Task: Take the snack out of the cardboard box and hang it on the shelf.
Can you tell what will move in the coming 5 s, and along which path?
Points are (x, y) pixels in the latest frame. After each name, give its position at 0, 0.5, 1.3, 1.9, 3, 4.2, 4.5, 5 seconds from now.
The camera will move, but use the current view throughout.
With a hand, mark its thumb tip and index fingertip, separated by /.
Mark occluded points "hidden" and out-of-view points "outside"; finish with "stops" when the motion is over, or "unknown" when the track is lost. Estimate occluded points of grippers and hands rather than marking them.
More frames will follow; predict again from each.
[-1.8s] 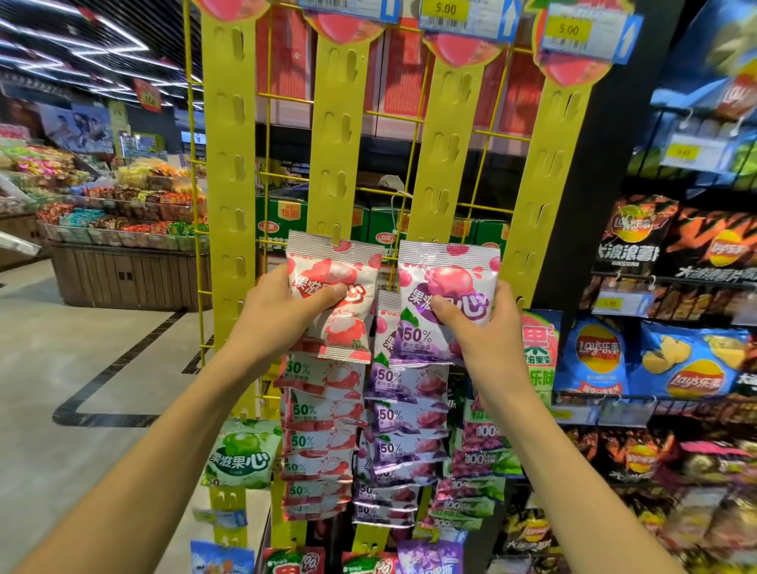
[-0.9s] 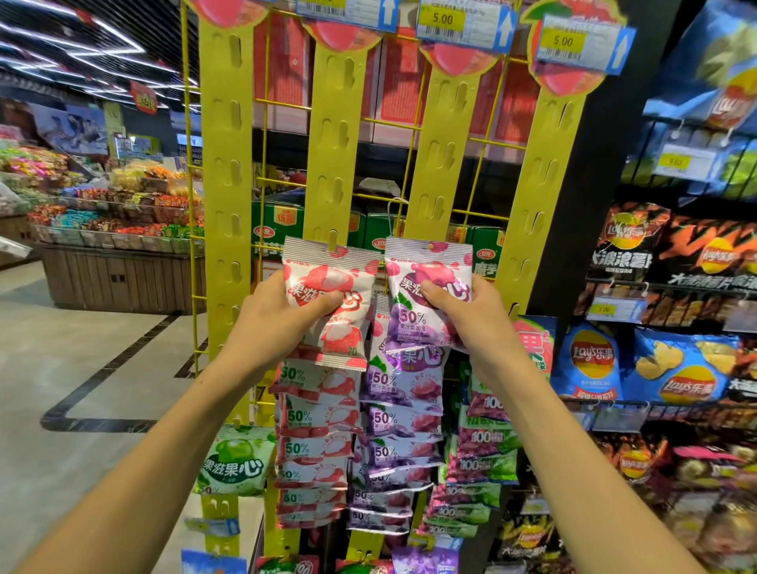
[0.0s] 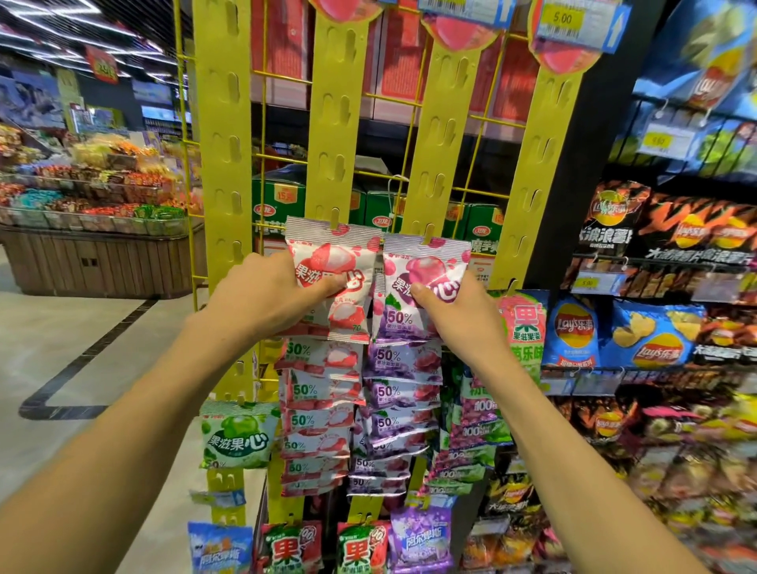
left hand: (347, 272)/(291, 285) (338, 284)/(275, 275) outside/(350, 464) outside/(638, 530) outside outside outside/(712, 547) outside
right hand: (413, 281)/(436, 284) (421, 302)/(478, 266) (499, 544)/(500, 448) outside outside outside outside outside

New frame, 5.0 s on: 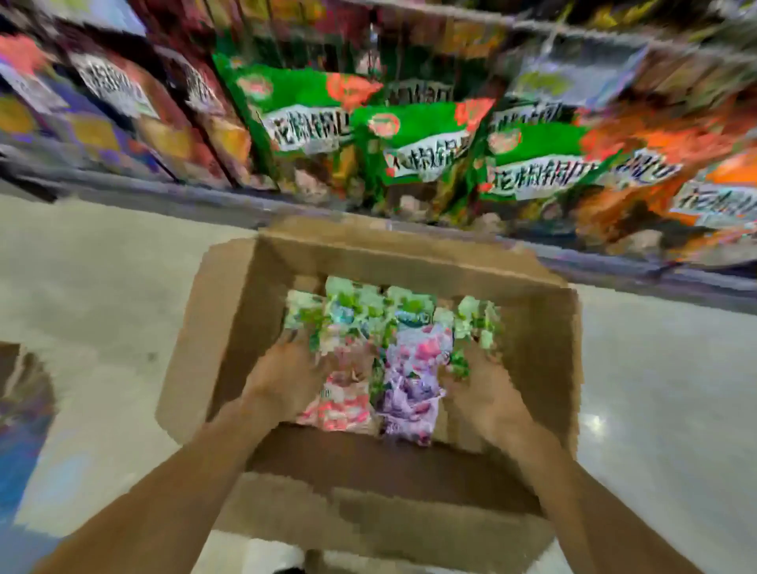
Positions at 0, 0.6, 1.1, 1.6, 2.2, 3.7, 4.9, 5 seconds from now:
pink and white candy bag: (347, 369) (344, 373) (326, 386) hidden hidden hidden hidden hidden
purple and white candy bag: (420, 355) (422, 361) (420, 387) hidden hidden hidden hidden hidden
left hand: (332, 353)/(309, 326) (357, 378)/(316, 358) (326, 386)/(316, 365) unknown
right hand: (436, 371)/(454, 348) (411, 365)/(447, 350) (407, 395)/(413, 375) unknown

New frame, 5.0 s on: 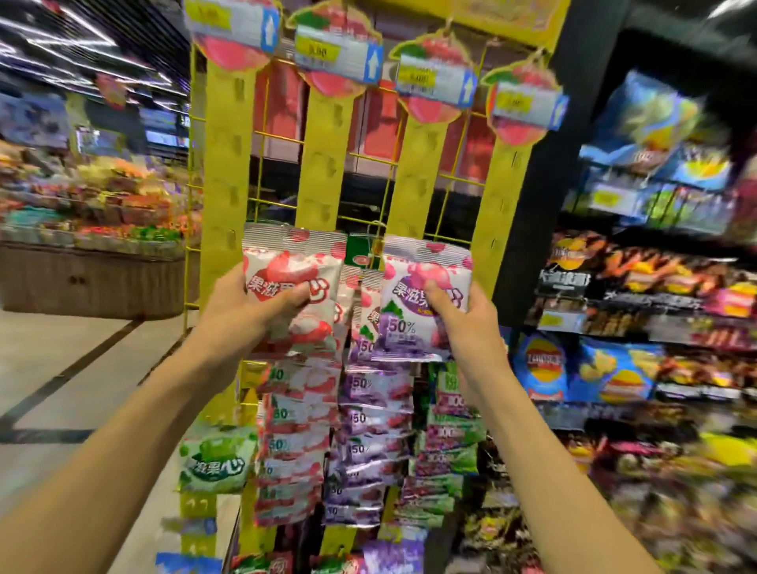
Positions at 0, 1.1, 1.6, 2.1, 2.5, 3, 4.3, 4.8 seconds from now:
pink and white candy bag: (293, 288) (317, 262) (316, 266) (317, 265) (316, 268) (319, 264) hidden hidden
purple and white candy bag: (423, 298) (427, 297) (422, 264) (412, 266) (408, 284) (407, 282) hidden hidden
left hand: (308, 290)/(300, 271) (333, 254)/(325, 263) (332, 259)/(334, 256) (332, 259)/(337, 256) (332, 261)/(329, 265) (342, 271)/(272, 289) (734, 570)/(688, 523) outside
right hand: (425, 280)/(428, 275) (437, 266)/(432, 265) (429, 235)/(428, 242) (413, 241)/(416, 262) (410, 255)/(416, 283) (399, 278)/(445, 278) outside outside

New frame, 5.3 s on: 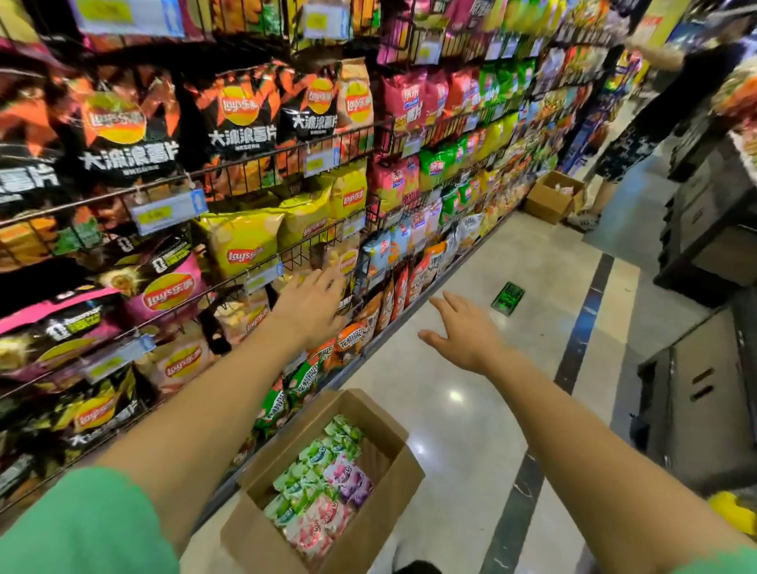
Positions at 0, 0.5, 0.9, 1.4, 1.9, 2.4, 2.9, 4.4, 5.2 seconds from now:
pink and white candy bag: (328, 516) (328, 516) (328, 516) (328, 516) (328, 516) (327, 513) (303, 495) hidden hidden
purple and white candy bag: (344, 476) (344, 476) (344, 476) (344, 476) (344, 476) (342, 478) (328, 450) outside hidden
left hand: (350, 314)/(341, 268) (289, 323)/(260, 296) (281, 372)/(250, 361) (311, 459)/(291, 456) (321, 508)/(311, 522) (323, 515)/(320, 517) (299, 495)/(296, 491) unknown
right hand: (419, 327)/(434, 291) (354, 289)/(349, 265) (323, 329)/(311, 311) (342, 410)/(339, 400) (337, 472)/(346, 463) (343, 478)/(344, 458) (332, 446)/(326, 445) outside unknown

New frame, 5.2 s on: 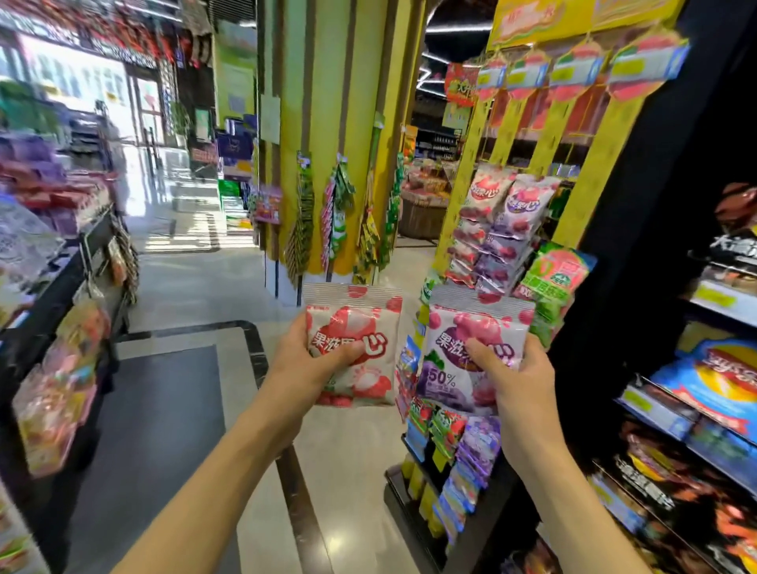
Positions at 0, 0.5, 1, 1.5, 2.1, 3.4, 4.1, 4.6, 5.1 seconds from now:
pink and white candy bag: (351, 346) (363, 236) (443, 208) (493, 158) (501, 154) (483, 164) (492, 168) (488, 166) (496, 167)
purple and white candy bag: (473, 349) (436, 254) (488, 217) (511, 182) (509, 177) (514, 162) (512, 155) (513, 170) (510, 170)
left hand: (362, 340)/(343, 314) (372, 241)/(362, 227) (450, 211)/(451, 201) (494, 155)/(494, 150) (505, 144)/(502, 155) (482, 148)/(485, 155) (495, 157)/(484, 154) (492, 155)/(482, 154) (497, 162)/(485, 157)
right hand: (468, 333)/(483, 315) (436, 250)/(440, 250) (494, 217)/(505, 216) (529, 185)/(539, 182) (527, 179)/(540, 180) (532, 156)/(560, 158) (534, 147)/(563, 147) (534, 163)/(564, 166) (529, 171)/(557, 173)

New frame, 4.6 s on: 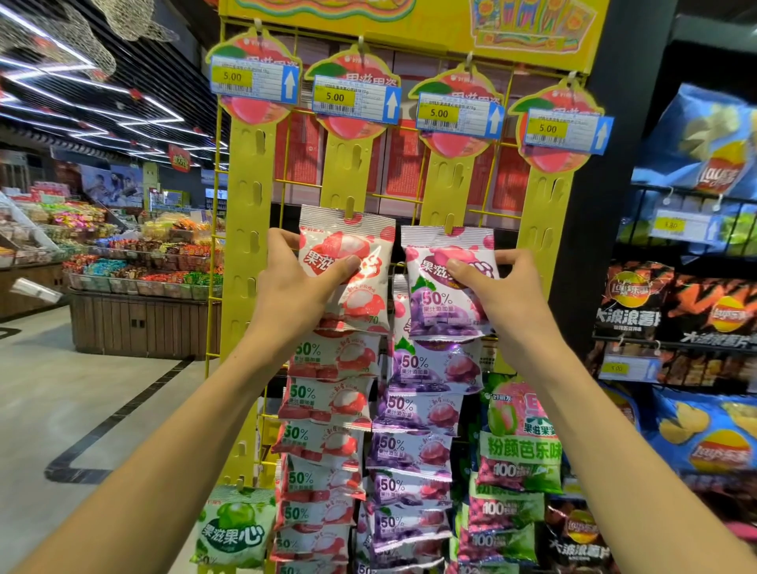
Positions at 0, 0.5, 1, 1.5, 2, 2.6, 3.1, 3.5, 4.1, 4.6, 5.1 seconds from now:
left hand: (366, 250)/(309, 241) (359, 258)/(310, 246) (331, 327)/(289, 292) (304, 537)/(301, 450) outside outside outside outside outside outside outside
right hand: (447, 260)/(480, 259) (442, 274)/(476, 271) (449, 325)/(483, 302) (474, 490)/(500, 441) outside unknown

